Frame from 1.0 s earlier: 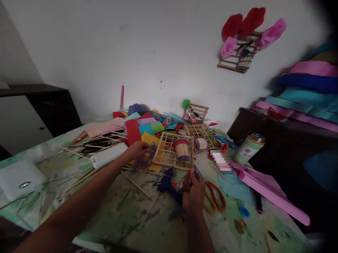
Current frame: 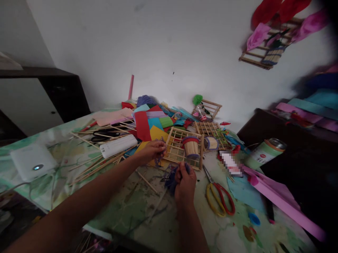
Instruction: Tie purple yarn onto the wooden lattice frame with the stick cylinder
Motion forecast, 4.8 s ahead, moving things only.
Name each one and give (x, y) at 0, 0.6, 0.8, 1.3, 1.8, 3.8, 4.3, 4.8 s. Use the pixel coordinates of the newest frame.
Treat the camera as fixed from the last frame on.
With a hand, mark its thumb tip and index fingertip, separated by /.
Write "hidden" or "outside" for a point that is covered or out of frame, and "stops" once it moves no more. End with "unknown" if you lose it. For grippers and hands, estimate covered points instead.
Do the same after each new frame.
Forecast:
purple yarn bundle: (159, 155) (180, 168) (181, 169) (179, 169) (154, 154) (137, 153) (172, 167) (168, 168)
left hand: (166, 148)/(165, 150) (172, 169)/(172, 169) (170, 172)/(171, 172) (169, 169)/(176, 163) (152, 141)/(154, 140) (128, 127)/(130, 122) unknown
right hand: (181, 161)/(179, 165) (174, 162)/(173, 162) (176, 162)/(174, 165) (175, 162)/(173, 166) (190, 162)/(190, 166) (254, 178)/(252, 184) (166, 162)/(163, 167) (162, 163)/(159, 167)

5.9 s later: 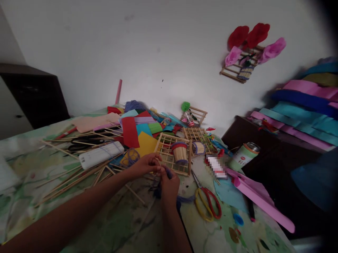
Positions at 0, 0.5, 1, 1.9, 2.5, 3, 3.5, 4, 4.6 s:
purple yarn bundle: (167, 172) (193, 178) (119, 158) (166, 177) (164, 173) (177, 172) (171, 173) (167, 175) (166, 173)
left hand: (162, 169)/(161, 162) (149, 161)/(149, 162) unknown
right hand: (162, 167)/(160, 166) (193, 167)/(190, 174) (197, 168)/(195, 174) (177, 164)/(163, 166) (164, 168)/(159, 166) (173, 168)/(171, 165) (167, 167)/(165, 167) (163, 167)/(160, 170) (159, 168)/(160, 164)

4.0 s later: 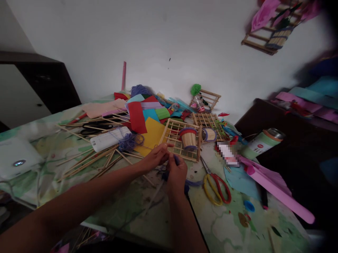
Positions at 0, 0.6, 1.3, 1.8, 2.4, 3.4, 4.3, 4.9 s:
purple yarn bundle: (176, 160) (175, 159) (183, 161) (197, 167) (167, 153) (167, 139) (170, 159) (171, 157)
left hand: (168, 145)/(175, 148) (172, 148)/(172, 143) (175, 159)/(179, 154) (178, 168)/(175, 179) (165, 141)/(167, 145) (166, 142)/(168, 139) (171, 154)/(174, 155) (171, 154)/(169, 160)
right hand: (171, 152)/(168, 155) (167, 153)/(168, 150) (180, 153)/(175, 155) (260, 155)/(251, 160) (242, 160)/(240, 160) (173, 151)/(168, 158) (171, 154)/(170, 159) (174, 153)/(177, 150)

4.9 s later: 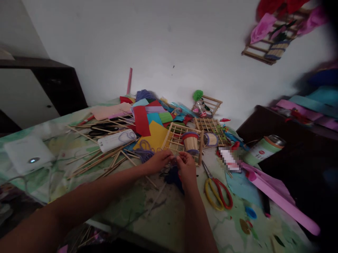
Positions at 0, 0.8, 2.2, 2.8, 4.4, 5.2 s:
purple yarn bundle: (174, 160) (176, 157) (163, 156) (163, 156) (158, 135) (161, 139)
red and yellow scissors: (215, 188) (215, 188) hidden (173, 200) (206, 185) (213, 198)
left hand: (174, 156)/(171, 163) (176, 159)/(171, 164) (173, 150)/(168, 156) (172, 151)/(168, 157) (174, 126)/(174, 121) (181, 96)/(181, 100)

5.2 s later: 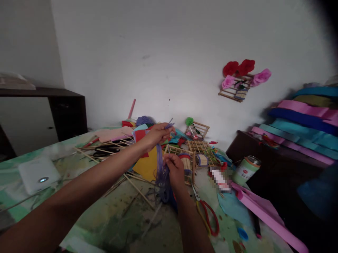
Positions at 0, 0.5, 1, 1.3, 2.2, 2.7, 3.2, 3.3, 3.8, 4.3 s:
purple yarn bundle: (161, 158) (138, 130) (155, 152) (151, 160) (150, 165) (147, 164) (153, 166) (151, 167) (154, 167) (156, 204)
left hand: (174, 129)/(174, 131) (143, 103)/(143, 104) (162, 120)/(162, 120) (147, 126)/(146, 127) (138, 135)/(137, 136) (131, 127)/(130, 128) (153, 140)/(153, 140) (153, 141)/(152, 141) unknown
right hand: (167, 158)/(164, 157) (172, 209)/(163, 199) (147, 164)/(144, 163) (155, 175)/(153, 183) (162, 178)/(162, 183) (164, 190)/(159, 188) (146, 172)/(153, 159) (149, 173)/(147, 173) (165, 178)/(165, 187) (161, 185)/(152, 186)

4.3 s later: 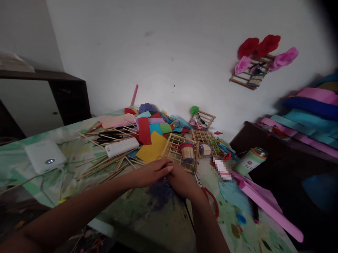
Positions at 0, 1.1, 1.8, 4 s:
purple yarn bundle: (160, 190) (171, 170) (169, 174) (119, 137)
left hand: (172, 169)/(174, 165) (173, 164)/(174, 174) (177, 165)/(177, 173) (110, 126)/(114, 128)
right hand: (165, 172)/(156, 173) (184, 154)/(184, 153) (184, 156)/(185, 153) (234, 166)/(233, 166)

